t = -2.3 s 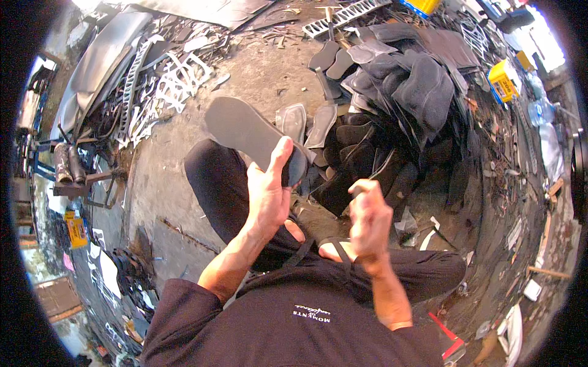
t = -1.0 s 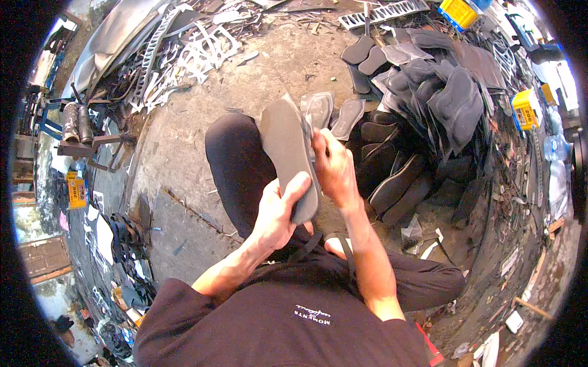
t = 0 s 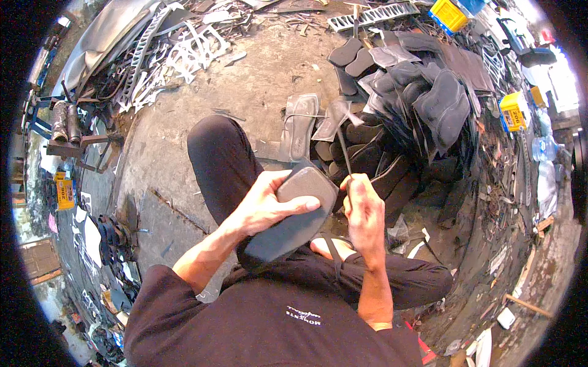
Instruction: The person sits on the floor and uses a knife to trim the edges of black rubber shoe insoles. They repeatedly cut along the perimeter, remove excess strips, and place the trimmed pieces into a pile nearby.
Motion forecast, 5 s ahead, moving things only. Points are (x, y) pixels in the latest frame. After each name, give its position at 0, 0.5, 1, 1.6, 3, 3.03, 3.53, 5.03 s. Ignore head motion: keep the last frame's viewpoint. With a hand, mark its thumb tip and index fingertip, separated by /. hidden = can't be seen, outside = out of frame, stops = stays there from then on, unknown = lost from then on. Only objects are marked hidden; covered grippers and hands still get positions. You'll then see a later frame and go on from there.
long knife with black handle: (340, 139) (299, 164) (303, 157) (271, 129) (348, 103) (342, 99) (338, 179) (349, 162)
black rubber insole: (289, 216) (305, 249) (255, 131) (258, 145) hidden hidden (156, 260) (156, 260)
black rubber insole: (331, 120) (331, 120) (331, 120) (331, 120) (339, 84) (330, 86) (293, 121) (310, 199)
left hand: (318, 203)/(316, 189) (324, 263)/(323, 244) (276, 143)/(274, 139) (275, 174)/(273, 169) (316, 134)/(318, 130) (314, 134)/(317, 133) (291, 121)/(295, 120) (327, 157)/(323, 155)
right hand: (357, 180)/(345, 189) (343, 206)/(334, 219) (326, 208)/(325, 208) (302, 159)/(302, 171) (353, 124)/(365, 111) (351, 121)/(363, 110) (354, 211)/(332, 217) (356, 186)/(348, 196)

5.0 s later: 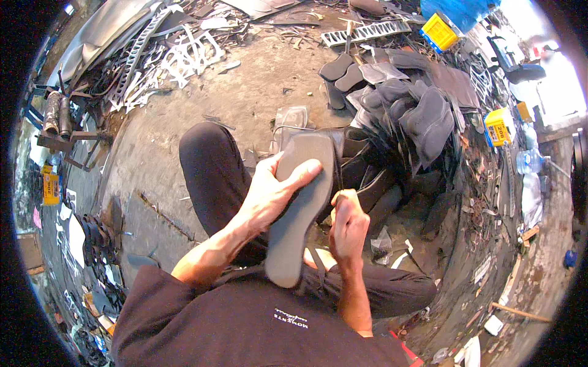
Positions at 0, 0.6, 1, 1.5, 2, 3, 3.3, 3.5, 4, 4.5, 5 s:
long knife with black handle: (338, 172) (315, 173) (359, 156) (294, 195) (257, 141) (296, 216) (292, 192) (287, 180) (283, 187) (307, 148) (283, 180)
black rubber insole: (299, 206) (273, 216) (260, 103) (249, 147) (240, 157) (262, 226) (263, 233) (266, 235) (289, 249) (257, 137) (253, 149)
left hand: (318, 166)/(313, 165) (304, 225)/(306, 206) (245, 115)/(247, 117) (262, 154)/(265, 157) (253, 178)/(254, 175) (263, 172)/(276, 182) (270, 183)/(282, 183) (278, 192)/(288, 192) (309, 214)/(314, 211) (268, 149)/(274, 149) (267, 175)/(274, 171)
right hand: (344, 195)/(336, 205) (348, 216)/(341, 230) (369, 196)/(347, 214) (311, 236)/(311, 240) (284, 172)/(285, 184) (308, 246)/(314, 238) (313, 227)/(322, 218) (323, 216)/(331, 219) (335, 185)/(351, 217) (321, 205)/(316, 205) (306, 221)/(310, 225)

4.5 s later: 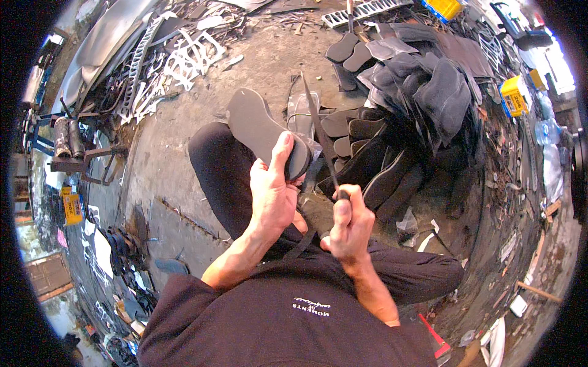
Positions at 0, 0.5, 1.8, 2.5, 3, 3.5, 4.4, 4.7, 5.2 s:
long knife with black handle: (322, 138) (300, 172) (405, 48) (314, 198) (317, 184) (276, 125) (307, 179) (316, 183) (298, 183)
black rubber insole: (266, 133) (262, 145) hidden (169, 266) stops
black rubber insole: hidden hidden hidden (261, 152) (268, 153) (263, 159) (280, 219) (283, 226) (301, 242)
black rubber insole: hidden hidden hidden (300, 120) (316, 123) (316, 129) (311, 115) stops
left hand: (280, 142)/(287, 142) (282, 169)/(290, 164) (260, 131)/(231, 94) (269, 142)/(267, 144) (278, 147)/(274, 147) (273, 158)/(270, 154) (274, 162)/(288, 163) (291, 183)/(304, 179) (329, 218)/(336, 211)
right hand: (341, 195)/(337, 195) (327, 213)/(332, 216) (446, 126)/(454, 106) (322, 239)/(330, 229) (317, 211)/(323, 203) (302, 183)/(300, 161) (332, 218)/(337, 208) (347, 221)/(354, 207) (356, 186)/(368, 195)

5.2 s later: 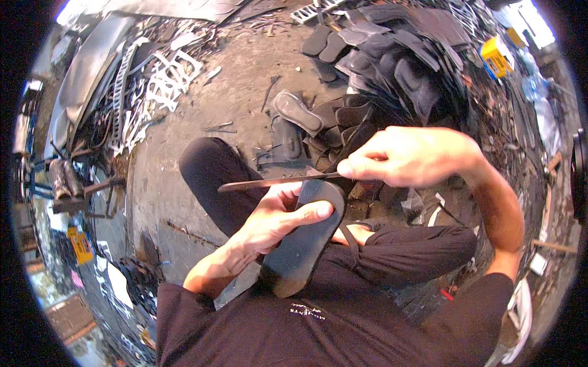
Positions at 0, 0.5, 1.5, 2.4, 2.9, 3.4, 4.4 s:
long knife with black handle: (289, 180) (339, 159) (279, 153) (265, 155) (290, 91) (312, 171) (350, 120)
black rubber insole: (303, 237) (236, 137) (243, 146) (245, 157) (271, 158) (282, 189) (269, 155)
left hand: (327, 208)/(333, 200) (264, 138)/(267, 137) (262, 156)/(274, 149) (260, 175)/(268, 173) (283, 182)/(285, 174) (262, 136)/(275, 142) (262, 143)/(261, 143)
right hand: (346, 171)/(361, 178) (347, 164)/(344, 168) (314, 192)/(321, 186) (300, 187)/(304, 194) (283, 152)/(282, 146) (328, 200)/(329, 201) (370, 157)/(357, 182)

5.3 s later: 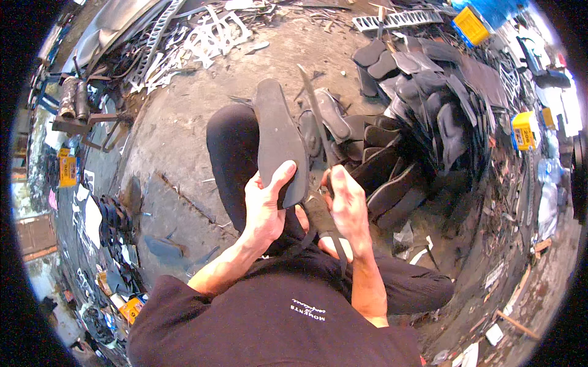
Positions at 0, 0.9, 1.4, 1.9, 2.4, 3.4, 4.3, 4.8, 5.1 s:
long knife with black handle: (320, 127) (373, 155) (380, 183) (349, 112) (334, 117) (369, 157) (377, 188) (346, 160) (394, 156)
black rubber insole: (279, 142) (326, 193) (343, 224) (308, 146) hidden hidden hidden hidden hidden
black rubber insole: (334, 115) (334, 115) (334, 115) (334, 115) (328, 110) (359, 182) (346, 223) (340, 237) (292, 86)
left hand: (289, 166)/(287, 160) (305, 137)/(312, 132) (324, 159)/(325, 149) (306, 174)/(307, 165) (156, 207)/(161, 207) (354, 178)/(352, 174) (363, 183)/(357, 184) (345, 235)/(339, 216) (269, 108)/(266, 107)
right hand: (334, 172)/(328, 190) (344, 215)/(346, 201) (363, 240)/(365, 225) (337, 156)/(338, 151) (334, 131)/(342, 121) (378, 164)/(370, 169) (377, 205)/(373, 208) (370, 213)/(360, 224) (397, 201)/(371, 215)

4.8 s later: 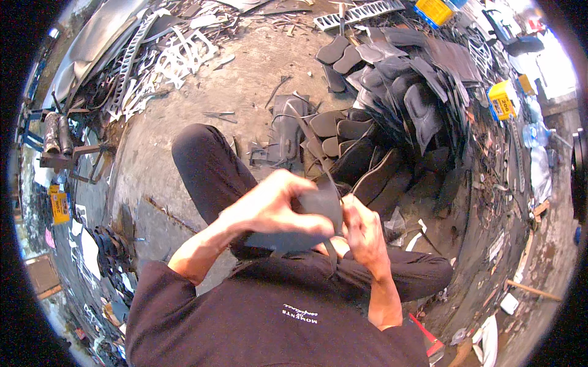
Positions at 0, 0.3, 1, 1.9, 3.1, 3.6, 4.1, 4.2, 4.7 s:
long knife with black handle: (317, 154) (364, 143) (324, 150) (361, 112) (307, 158) (374, 129) (286, 179) (278, 166) (300, 106)
black rubber insole: (299, 220) (248, 91) (287, 126) (325, 165) (360, 239) (241, 106) (239, 128) (239, 133) (173, 159)
left hand: (324, 227)/(317, 210) (234, 116)/(233, 115) (308, 150)/(302, 150) (321, 207)/(322, 200) (351, 213)/(352, 213) (252, 131)/(251, 135) (257, 147)/(268, 151) (257, 157)/(266, 155) (196, 185)/(200, 180)
right hand: (347, 202)/(342, 216) (374, 187)/(351, 205) (335, 191)/(333, 200) (345, 174)/(344, 164) (360, 187)/(349, 197) (385, 165)/(362, 186) (301, 212)/(306, 206) (301, 205)/(304, 205) (292, 143)/(288, 160)

